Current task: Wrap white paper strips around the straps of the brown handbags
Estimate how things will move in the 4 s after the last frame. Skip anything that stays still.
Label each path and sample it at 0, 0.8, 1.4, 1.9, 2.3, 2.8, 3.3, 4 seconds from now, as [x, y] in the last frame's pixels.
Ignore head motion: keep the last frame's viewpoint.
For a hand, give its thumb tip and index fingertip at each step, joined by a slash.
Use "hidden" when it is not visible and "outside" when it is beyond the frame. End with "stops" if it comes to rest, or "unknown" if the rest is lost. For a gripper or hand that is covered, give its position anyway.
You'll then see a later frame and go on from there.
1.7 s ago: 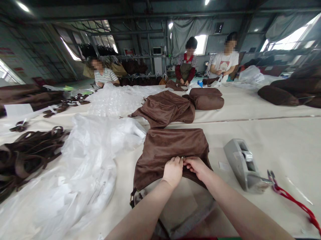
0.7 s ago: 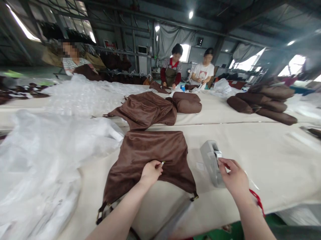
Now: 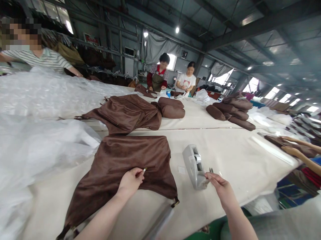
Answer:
white paper strip: [144, 171] [143, 173] [140, 175] [142, 173] [142, 175] stops
piece of clear tape: [205, 175] [206, 188] [144, 172] [145, 172] hidden hidden hidden hidden
left hand: [143, 173]/[144, 175] [143, 174]/[145, 176] [141, 177]/[141, 170] [142, 178]/[143, 171] [142, 177]/[145, 175] [141, 178]/[145, 177] [141, 179]/[143, 173] [142, 180]/[147, 179]
right hand: [208, 175]/[205, 175] [209, 192]/[207, 192] [145, 170]/[147, 159] [147, 174]/[147, 171] [146, 177]/[146, 179] [142, 177]/[144, 181] [146, 174]/[148, 177] [147, 176]/[149, 178]

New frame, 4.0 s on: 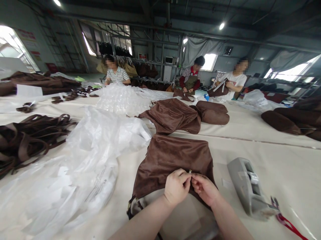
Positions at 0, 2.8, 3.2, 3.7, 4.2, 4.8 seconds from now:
brown handbag: [175, 159] [178, 145] [187, 161] [187, 161] [187, 161] [191, 160]
white paper strip: [190, 172] hidden [185, 166] stops
white paper strip: hidden outside [139, 184] [149, 212] [110, 239] outside
left hand: [188, 178]/[192, 179] [23, 171]/[35, 163] [143, 210]/[150, 204] [137, 187]/[142, 188] [126, 196]/[118, 203] [131, 208]/[126, 221]
right hand: [192, 176]/[193, 179] [169, 167]/[169, 157] [160, 177]/[151, 181] [141, 218]/[138, 224] [148, 193]/[151, 193] [153, 184]/[152, 184]

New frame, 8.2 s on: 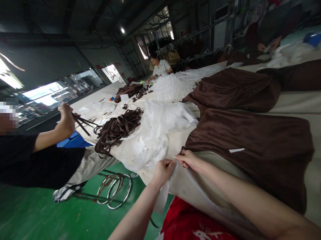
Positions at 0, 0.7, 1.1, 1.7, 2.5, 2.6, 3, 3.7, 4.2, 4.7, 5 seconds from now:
brown handbag: [250, 143] [258, 148] [254, 148] [234, 144] [255, 146] [256, 147] [259, 148] [259, 149] [259, 149] [259, 150] [257, 150]
white paper strip: [165, 190] [162, 186] [154, 188] [161, 181] [177, 163] [178, 162] [167, 185] [171, 183] [171, 175] [173, 184] [168, 179]
left hand: [175, 161]/[172, 171] [176, 163]/[170, 172] [172, 163]/[165, 171] [171, 168]/[161, 175] [177, 161]/[172, 169] [178, 160]/[173, 168] [183, 162]/[177, 171] [184, 158]/[180, 165] [184, 156]/[182, 159] [185, 161]/[182, 162] [184, 160]/[181, 162]
right hand: [174, 156]/[179, 159] [187, 153]/[182, 145] [182, 159]/[177, 157] [183, 168]/[179, 166] [189, 163]/[184, 158] [188, 161]/[184, 160] [188, 161]/[183, 159] [192, 158]/[189, 157] [193, 158]/[189, 157] [191, 154]/[188, 153] [188, 157]/[190, 162]

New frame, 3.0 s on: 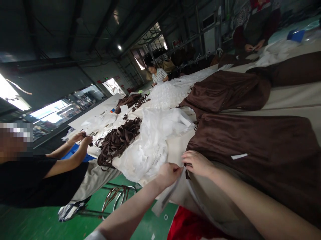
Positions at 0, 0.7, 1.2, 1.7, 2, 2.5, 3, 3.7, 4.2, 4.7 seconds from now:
brown handbag: [253, 147] [254, 148] [254, 148] [253, 149] [252, 149] [247, 148] [231, 144] [250, 147] stops
white paper strip: [167, 193] [171, 190] [171, 182] [174, 192] [168, 187] [170, 187] [175, 191] [186, 164] [174, 197] [184, 160]
left hand: [182, 168]/[177, 178] [182, 164]/[180, 171] [183, 161]/[182, 165] [185, 166]/[182, 168] [183, 166]/[181, 167] [182, 161]/[182, 167] [185, 160]/[185, 161] [186, 169]/[187, 165] [185, 162]/[185, 159] [182, 161]/[182, 159]
right hand: [188, 166]/[182, 165] [191, 162]/[187, 162] [192, 162]/[187, 162] [190, 158]/[186, 158] [187, 162]/[189, 167] [186, 161]/[189, 164] [188, 161]/[190, 164] [184, 161]/[187, 166] [185, 159]/[187, 163] [185, 157]/[187, 163]

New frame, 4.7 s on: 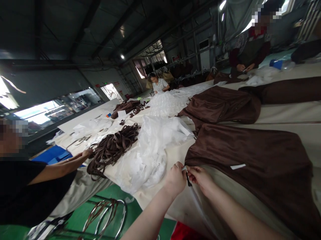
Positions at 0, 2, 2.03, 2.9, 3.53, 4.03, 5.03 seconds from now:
brown handbag: [248, 157] [234, 154] [233, 154] [231, 156] [234, 157] [236, 158] [236, 159]
white paper strip: [185, 170] [184, 172] [185, 171] [172, 211] [173, 222] [186, 181] [173, 210]
piece of clear tape: hidden outside outside [186, 178] hidden hidden hidden
left hand: [183, 170]/[183, 168] [185, 171]/[185, 181] [185, 171]/[185, 182] [184, 173]/[184, 183] [186, 182]/[189, 188] [184, 192]/[188, 183] [184, 182]/[184, 188]
right hand: [187, 167]/[188, 173] outside outside [183, 177]/[187, 182] [185, 184]/[188, 188] [188, 171]/[191, 188] [182, 181]/[185, 189]

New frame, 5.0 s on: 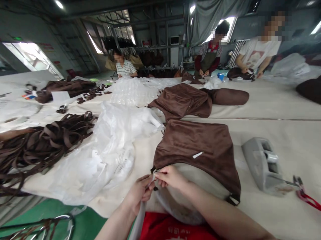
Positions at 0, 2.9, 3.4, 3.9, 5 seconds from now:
brown handbag: [198, 147] hidden [186, 152] hidden [176, 145]
white paper strip: hidden [55, 128] [138, 165] [163, 173] [143, 196]
left hand: [155, 175]/[154, 181] [50, 126]/[55, 127] [140, 169]/[140, 158] [172, 156]/[171, 157] [159, 173]/[156, 180]

